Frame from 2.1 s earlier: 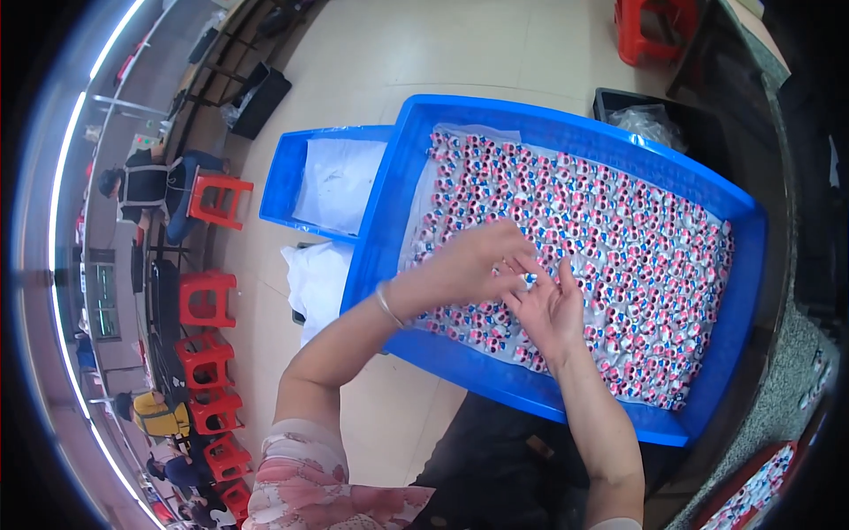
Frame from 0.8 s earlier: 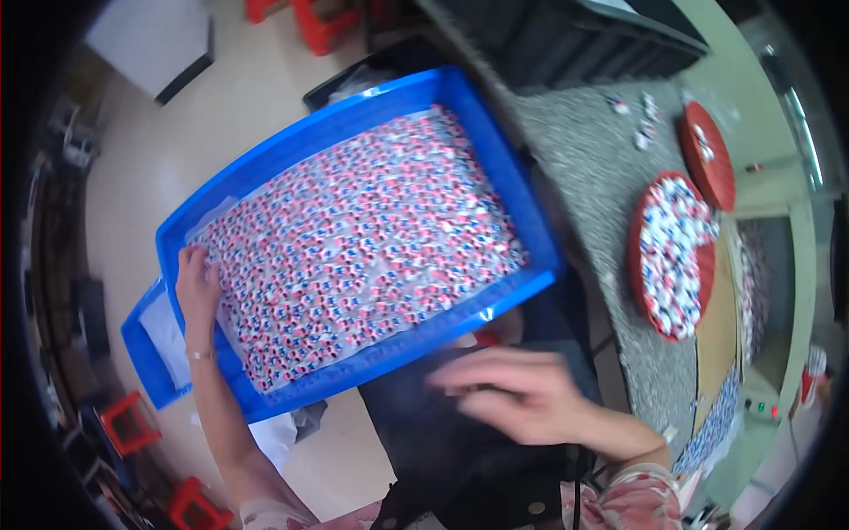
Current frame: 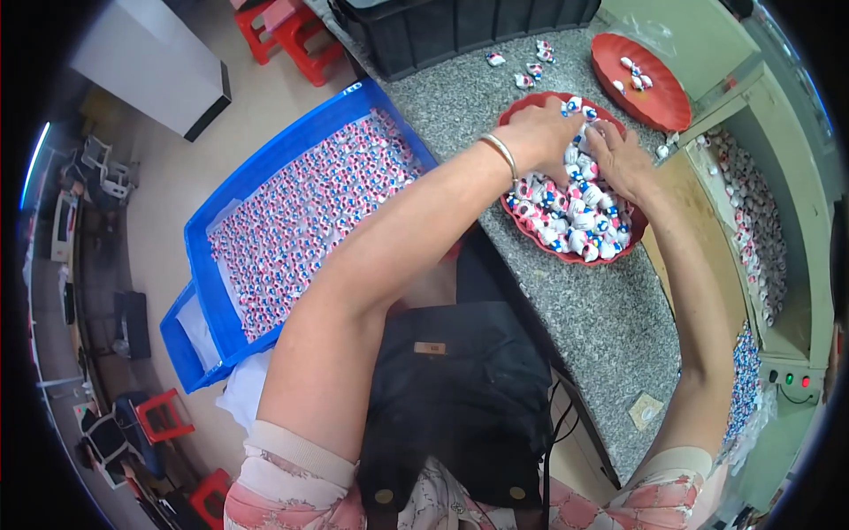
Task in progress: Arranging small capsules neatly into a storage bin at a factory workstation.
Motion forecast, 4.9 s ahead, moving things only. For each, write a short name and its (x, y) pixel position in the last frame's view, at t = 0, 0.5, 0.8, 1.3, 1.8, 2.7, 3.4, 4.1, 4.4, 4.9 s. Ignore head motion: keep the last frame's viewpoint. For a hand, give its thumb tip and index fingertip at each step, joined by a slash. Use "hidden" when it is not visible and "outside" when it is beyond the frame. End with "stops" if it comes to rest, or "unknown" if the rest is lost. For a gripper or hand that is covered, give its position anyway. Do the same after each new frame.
handful of white, pink and blue capsules: (581, 135) (605, 136) (638, 143) (636, 148) (581, 91) (292, 252) (293, 254) (289, 264) stops
white, pink and blue capsule: hidden hidden hidden hidden (534, 29) (221, 254) hidden hidden hidden hidden
left hand: (558, 187)/(579, 122) (594, 167)/(598, 128) (629, 159)/(635, 137) (639, 142)/(645, 134) (551, 44)/(551, 24) (230, 269)/(228, 261) (270, 267)/(264, 255) (232, 277)/(230, 268) (231, 270)/(229, 264) (260, 278)/(264, 269)
right hand: (592, 133)/(605, 123) (618, 115)/(597, 119) (645, 108)/(620, 108) (653, 126)/(639, 104) (594, 71)/(567, 53) (291, 223)/(278, 236) (286, 237)/(275, 247) (289, 240)/(278, 251) (286, 238)/(274, 249) (286, 237)/(269, 245)

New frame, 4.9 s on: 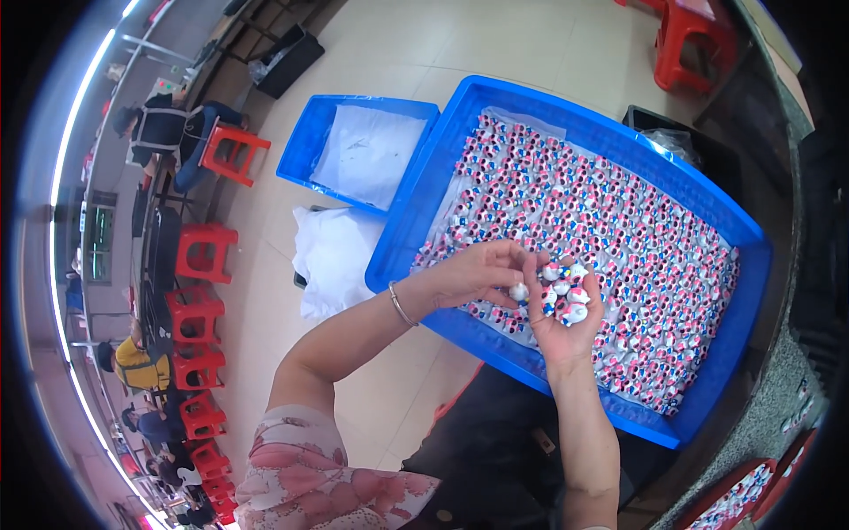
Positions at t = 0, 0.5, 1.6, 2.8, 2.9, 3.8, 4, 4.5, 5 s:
handful of white, pink and blue capsules: (564, 291) (588, 306) (549, 318) (542, 308) (544, 308) (541, 320) stops
white, pink and blue capsule: (519, 291) (479, 207) hidden hidden hidden hidden hidden hidden hidden
white, pink and blue capsule: hidden hidden hidden hidden hidden hidden hidden (528, 313) (448, 197)
left hand: (523, 276)/(532, 264) (481, 220)/(488, 203) (536, 241)/(550, 227) (460, 201)/(464, 199) (497, 256)/(515, 238) (440, 224)/(451, 212) (442, 219)/(449, 214) (532, 324)/(546, 300) (435, 229)/(446, 214)
right hand: (588, 269)/(569, 257) (612, 283)/(597, 276) (577, 284)/(544, 282) (570, 278)/(535, 268) (572, 276)/(536, 264) (564, 285)/(531, 273) (564, 284)/(531, 272) (563, 287)/(532, 275) (570, 287)/(538, 278)

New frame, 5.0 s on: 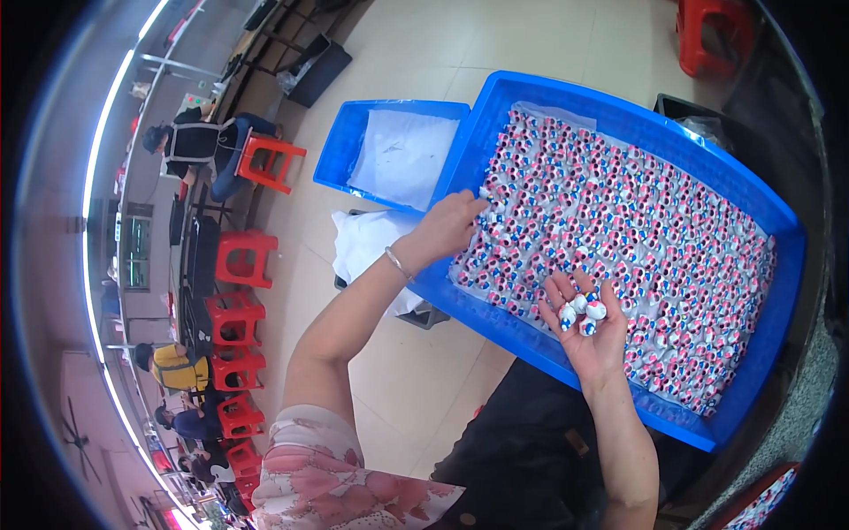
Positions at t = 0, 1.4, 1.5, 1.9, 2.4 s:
left hand: (473, 226)/(483, 211) (474, 202)/(482, 198) (467, 210)/(476, 205) (478, 233)/(482, 229) (565, 324)/(571, 304)

